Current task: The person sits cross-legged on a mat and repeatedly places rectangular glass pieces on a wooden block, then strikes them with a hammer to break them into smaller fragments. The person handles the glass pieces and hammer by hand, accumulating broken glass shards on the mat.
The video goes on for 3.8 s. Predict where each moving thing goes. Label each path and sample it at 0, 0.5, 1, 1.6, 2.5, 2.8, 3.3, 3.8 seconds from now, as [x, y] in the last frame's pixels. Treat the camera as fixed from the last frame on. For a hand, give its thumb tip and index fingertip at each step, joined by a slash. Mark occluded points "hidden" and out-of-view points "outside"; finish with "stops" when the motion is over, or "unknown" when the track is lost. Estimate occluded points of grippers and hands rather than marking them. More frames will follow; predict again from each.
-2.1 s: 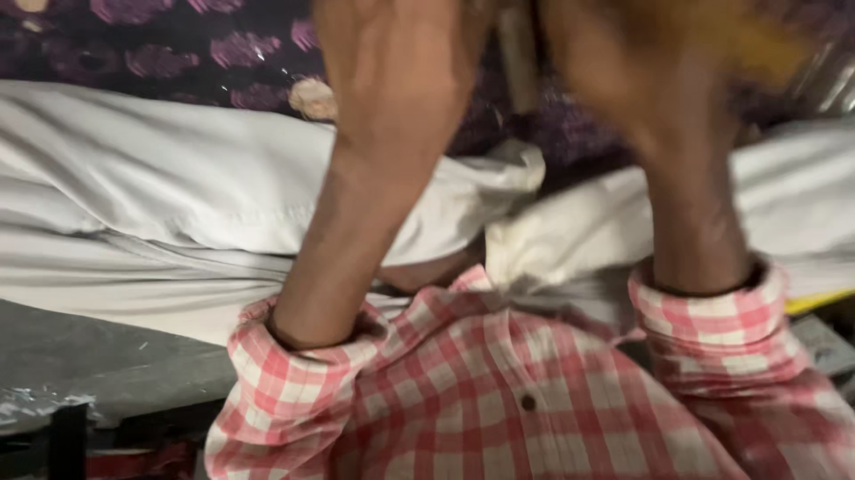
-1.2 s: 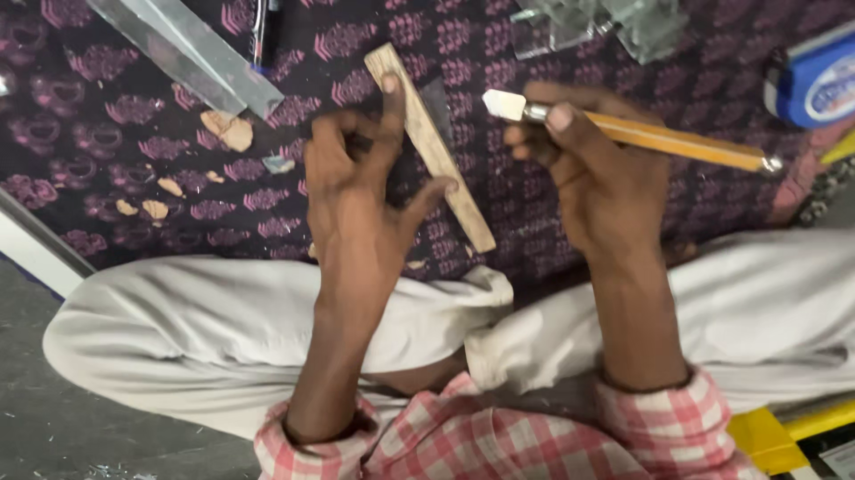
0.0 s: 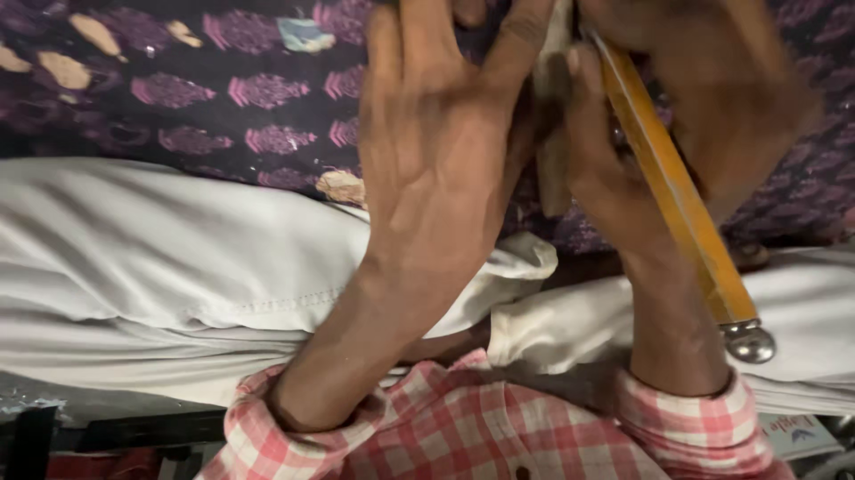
yellow-handled glass cutter with metal ball end: [675, 193] [690, 204] [677, 224] outside [668, 156] [678, 163] [704, 191] [721, 189]
wooden straightedge strip: [553, 93] [552, 90] [561, 86] [490, 115] stops
tapered clear glass piece: [566, 29] [566, 29] [566, 29] [566, 29] [662, 38] [737, 76] [761, 75] [773, 67]
left hand: [510, 112]/outside [528, 103]/[528, 23] [565, 112]/outside [469, 143]/[504, 52] [680, 46]/[647, 30] [757, 97]/[742, 74] [791, 100]/[769, 76] [801, 93]/[775, 77]
right hand: [590, 72]/[603, 27] [606, 98]/[609, 72] [608, 134]/[626, 107] [748, 127]/[726, 157] [657, 215]/[633, 190] [670, 218]/[640, 183] [697, 246]/[670, 190] [714, 252]/[683, 191]

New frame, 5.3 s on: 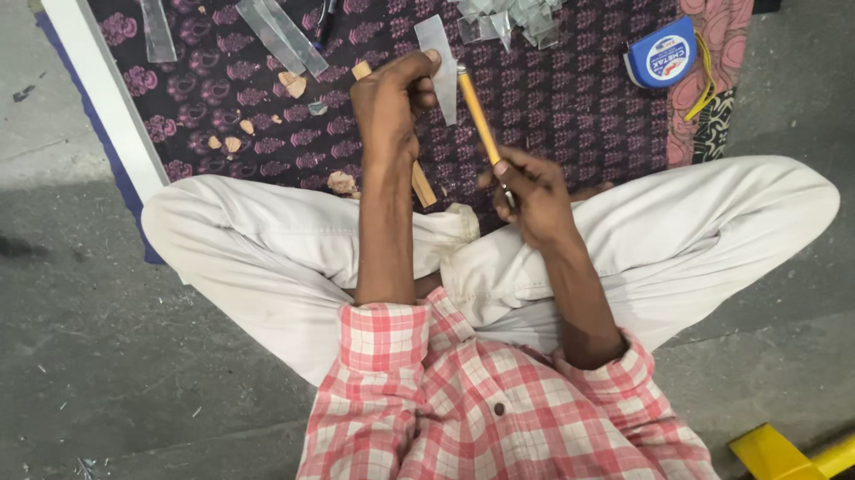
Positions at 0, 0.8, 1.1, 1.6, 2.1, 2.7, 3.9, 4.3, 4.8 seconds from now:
yellow-handled glass cutter with metal ball end: [485, 133] [507, 110] [493, 125] [495, 135] [509, 115] [557, 104] [528, 109] [498, 120] [498, 120]
wooden straightedge strip: [401, 140] [401, 140] [401, 140] [401, 140] [401, 140] [401, 140] [401, 140] [382, 128] [425, 144]
tapered clear glass piece: [440, 67] [435, 66] [435, 70] [444, 63] [441, 67] [442, 69] [433, 120] [335, 136] [400, 115]
left hand: [430, 60]/[433, 58] [427, 58]/[431, 58] [426, 60]/[428, 56] [434, 52]/[437, 53] [432, 55]/[436, 55] [435, 59]/[437, 60] [417, 129]/[420, 111] [324, 135]/[322, 123] [334, 119]/[330, 108]
right hand: [501, 163]/[487, 145] [520, 152]/[511, 127] [517, 162]/[516, 130] [514, 163]/[504, 152] [528, 155]/[513, 136] [554, 148]/[537, 124] [531, 139]/[529, 119] [380, 167]/[392, 139] [411, 184]/[416, 157]

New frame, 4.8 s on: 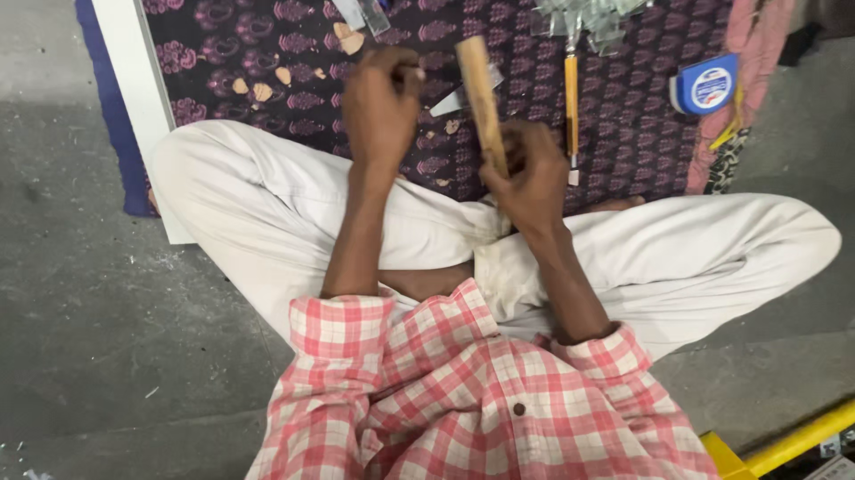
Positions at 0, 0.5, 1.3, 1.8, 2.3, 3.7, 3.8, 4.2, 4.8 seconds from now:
yellow-handled glass cutter with metal ball end: [572, 109] [572, 109] [576, 91] [528, 126] [542, 131] [575, 119] [576, 110] [552, 123] [497, 150]
wooden straightedge strip: [486, 117] [454, 120] [465, 130] [472, 134] [468, 121] [466, 125] [469, 119] [479, 116] [493, 112]
left hand: [415, 70]/[415, 57] [462, 143]/[427, 67] [472, 140]/[435, 69] [471, 135]/[439, 64] [470, 126]/[440, 57] [473, 135]/[443, 55] [477, 130]/[450, 51] [472, 113]/[453, 57] [469, 122]/[448, 63]
right hand: [485, 157]/[501, 128] [464, 153]/[472, 127] [567, 118]/[587, 115] [492, 104]/[493, 89] [492, 118]/[488, 95] [497, 105]/[500, 98] [504, 101]/[506, 90] [503, 98]/[505, 93] [484, 117]/[493, 111]

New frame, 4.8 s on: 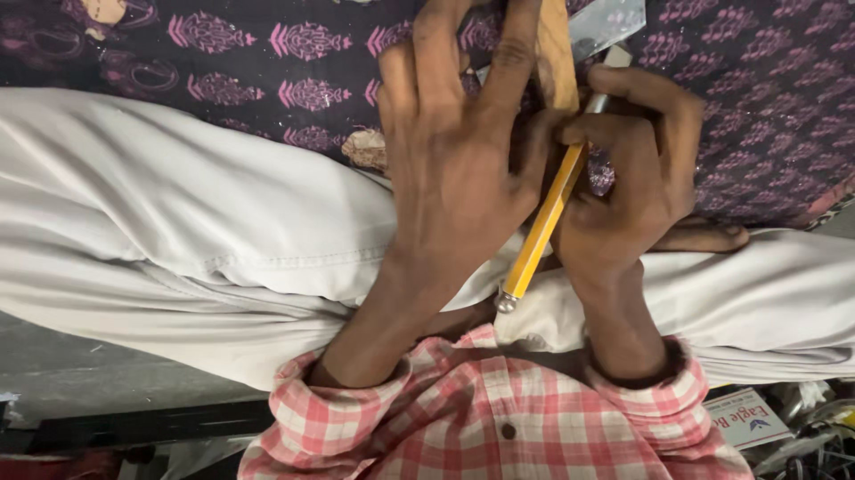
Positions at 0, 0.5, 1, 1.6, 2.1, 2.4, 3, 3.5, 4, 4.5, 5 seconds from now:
yellow-handled glass cutter with metal ball end: [558, 187] [629, 204] [701, 163] [654, 211] [621, 221] [606, 208] [735, 191] [698, 197] [792, 211] [682, 264] [563, 260]
wooden straightedge strip: [558, 80] [545, 76] [544, 70] [553, 79] [601, 73] [592, 77] [601, 87] [593, 27] [622, 83] [654, 127] [654, 127]
tapered clear glass piece: [594, 27] [594, 27] [594, 27] [594, 27] [594, 27] [594, 27] [594, 27] [594, 27] [594, 27] [532, 81] [539, 86]
left hand: [522, 123]/[520, 8] [519, 117]/[512, 6] [527, 111]/[515, 5] [528, 109]/outside [572, 117]/[543, 5] [562, 107]/[555, 5] [560, 111]/[567, 13] [557, 87]/outside [585, 116]/outside [496, 131]/[483, 84] [479, 116]/[478, 101]
right hand: [554, 120]/[577, 124] [569, 101]/[599, 91] [586, 69]/[619, 73] [577, 109]/[598, 97] [589, 132]/[621, 133] [583, 123]/[611, 128] [637, 69]/[668, 59] [613, 64]/[637, 43] [668, 105]/[683, 99] [694, 189]/[694, 189] [517, 278]/[514, 277]

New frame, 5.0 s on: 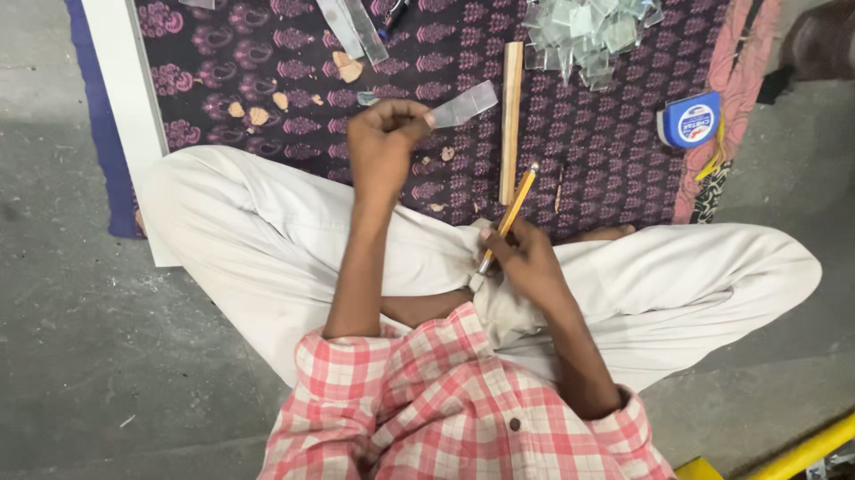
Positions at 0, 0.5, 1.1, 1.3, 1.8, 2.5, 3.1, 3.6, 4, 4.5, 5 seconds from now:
yellow-handled glass cutter with metal ball end: [510, 216] [501, 161] [489, 163] [491, 161] [506, 153] [484, 162] [510, 141] [495, 154] [471, 153] [473, 155] [463, 155]
tapered clear glass piece: [458, 108] [458, 116] [441, 119] [386, 93] [393, 81] [418, 80] [450, 78] [432, 67] [454, 77] [442, 85] [472, 57]
left hand: [429, 117]/[427, 111] [427, 120]/[427, 114] [426, 118]/[428, 113] [422, 116]/[421, 110] [501, 32]/[476, 15] [404, 76]/[380, 56] [425, 86]/[404, 51] [417, 79]/[400, 44] [440, 83]/[431, 69] [437, 82]/[430, 67] [475, 48]/[474, 38]
right hand: [484, 234]/[485, 241] [497, 197]/[484, 183] [494, 188]/[484, 169] [495, 187]/[485, 171] [507, 183]/[498, 168] [493, 186]/[481, 173] [507, 177]/[509, 151] [493, 184]/[481, 173] [478, 183]/[459, 170] [482, 183]/[462, 169] [475, 189]/[459, 178]

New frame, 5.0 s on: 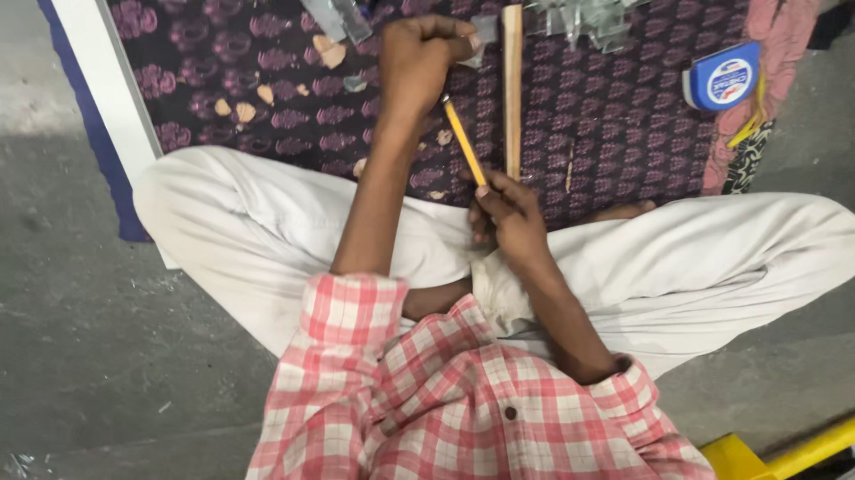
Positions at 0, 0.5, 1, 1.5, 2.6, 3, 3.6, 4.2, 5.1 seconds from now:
yellow-handled glass cutter with metal ball end: [468, 153] [477, 166] [465, 176] [466, 181] [456, 163] [459, 161] [489, 145] [639, 130] [609, 171]
small square glass piece: [485, 29] [562, 25] hidden hidden hidden hidden hidden hidden hidden
long clear glass strip: [325, 19] [325, 19] [325, 19] [325, 19] [325, 19] [315, 1] [364, 65] [414, 109] [425, 89]
left hand: [473, 39]/[472, 28] [504, 37]/[492, 3] [519, 45]/[507, 28] [529, 79]/[535, 37] outside outside [353, 66]/[360, 84] [409, 121]/[380, 78] [421, 114]/[411, 84]
right hand: [480, 188]/[465, 176] [486, 186]/[472, 179] [474, 197]/[463, 191] [473, 197]/[460, 187] [470, 204]/[460, 194] [467, 208]/[461, 195] [508, 187]/[495, 178] [622, 137]/[652, 129] [596, 83]/[615, 97]

